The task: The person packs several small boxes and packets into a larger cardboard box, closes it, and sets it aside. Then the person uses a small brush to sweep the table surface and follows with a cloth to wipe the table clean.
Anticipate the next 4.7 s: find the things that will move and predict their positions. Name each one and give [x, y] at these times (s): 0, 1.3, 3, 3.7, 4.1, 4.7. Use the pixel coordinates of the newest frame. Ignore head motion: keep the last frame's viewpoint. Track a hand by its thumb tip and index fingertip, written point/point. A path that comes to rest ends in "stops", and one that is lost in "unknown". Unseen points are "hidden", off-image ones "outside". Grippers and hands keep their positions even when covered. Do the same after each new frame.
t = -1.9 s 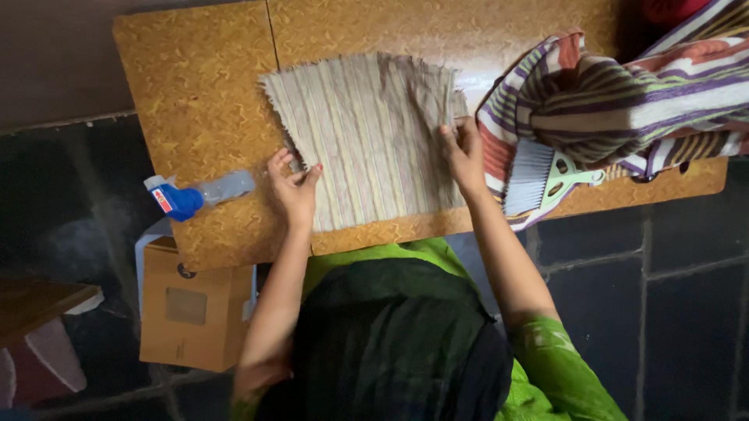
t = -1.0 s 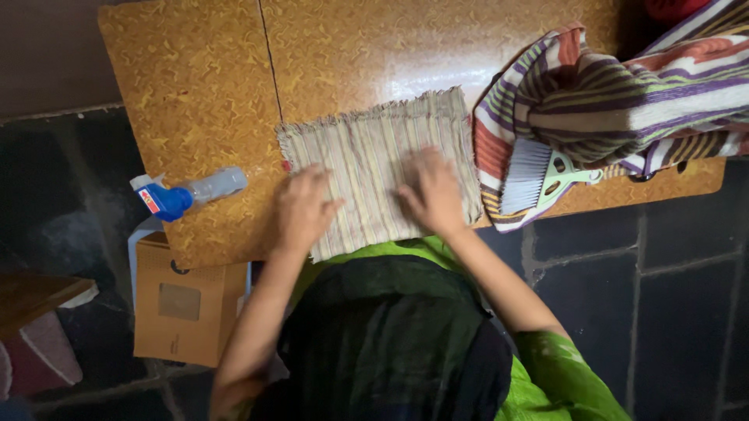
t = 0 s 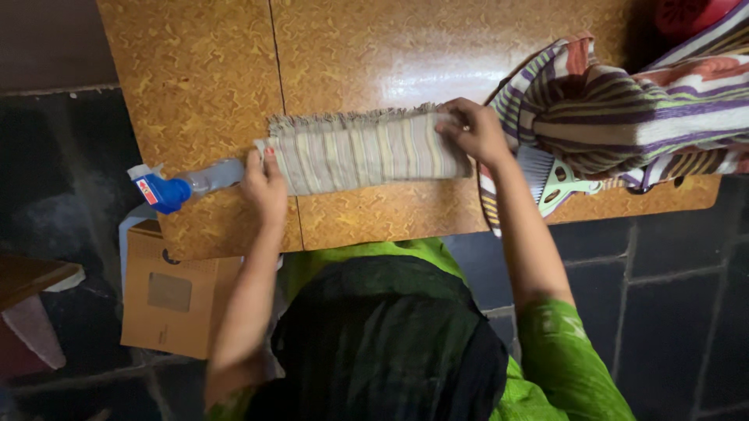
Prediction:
beige striped cloth: [366, 152] [319, 150] outside [277, 63] [394, 99] [354, 76]
clear spray bottle with blue trigger: [188, 186] [188, 186] [45, 282] [130, 223] [169, 209] [202, 201]
left hand: [272, 154]/[268, 152] [287, 158]/[285, 153] [96, 258]/[61, 261] [169, 210]/[145, 209] [202, 197]/[185, 195] [219, 190]/[197, 174]
right hand: [440, 128]/[444, 110] [297, 208]/[294, 173] [169, 44]/[133, 9] [273, 116]/[260, 68] [364, 136]/[376, 94] [333, 128]/[330, 80]

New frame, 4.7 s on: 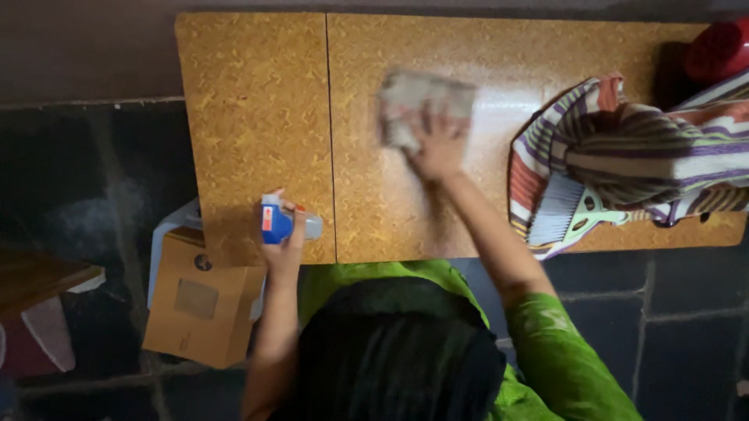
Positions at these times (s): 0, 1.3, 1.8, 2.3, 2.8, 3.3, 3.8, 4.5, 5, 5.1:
beige striped cloth: [427, 111] [439, 120] [447, 111] [459, 138] [465, 194] [535, 248] [551, 290] [553, 286] [535, 289] [535, 290]
clear spray bottle with blue trigger: [287, 223] [303, 174] [319, 162] [338, 161] [385, 180] [433, 225] [436, 244] [426, 246] [416, 236] [419, 239]
left hand: [299, 213]/[281, 197] [320, 156]/[309, 155] [338, 143]/[328, 147] [356, 140]/[347, 144] [411, 163]/[399, 164] [464, 216]/[452, 212] [469, 238]/[456, 235] [455, 248]/[441, 241] [447, 236]/[429, 235] [448, 236]/[432, 236]
right hand: [400, 158]/[404, 113] [403, 156]/[425, 109] [411, 138]/[439, 89] [421, 153]/[457, 112] [444, 215]/[453, 181] [541, 267]/[544, 251] [564, 310]/[569, 303] [572, 311]/[566, 298] [559, 308]/[552, 298] [558, 308]/[550, 297]

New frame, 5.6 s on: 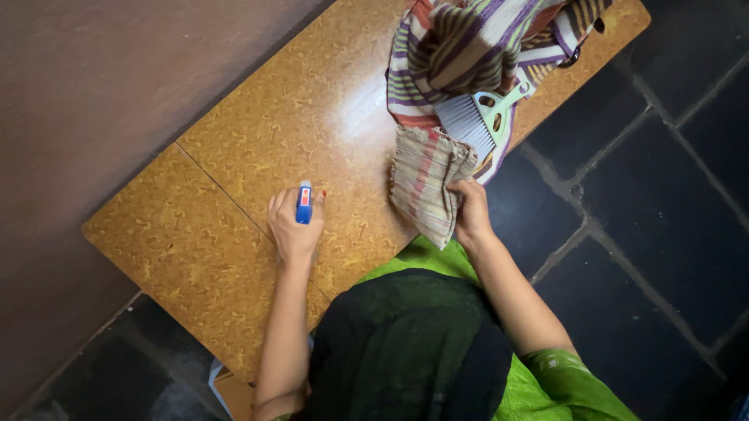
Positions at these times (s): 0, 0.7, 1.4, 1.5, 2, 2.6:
beige striped cloth: [429, 182] [429, 189] [398, 185] [383, 189] [315, 202] [198, 188]
clear spray bottle with blue trigger: [303, 210] [306, 221] [258, 257] [243, 260] [179, 282] [137, 301]
left hand: [319, 192]/[306, 196] [321, 199]/[309, 211] [270, 229]/[262, 242] [256, 234]/[246, 249] [190, 254]/[183, 264] [132, 280]/[136, 282]
right hand: [452, 186]/[449, 176] [454, 188]/[449, 177] [415, 196]/[408, 181] [398, 201]/[392, 186] [308, 227]/[302, 194] [189, 230]/[164, 196]

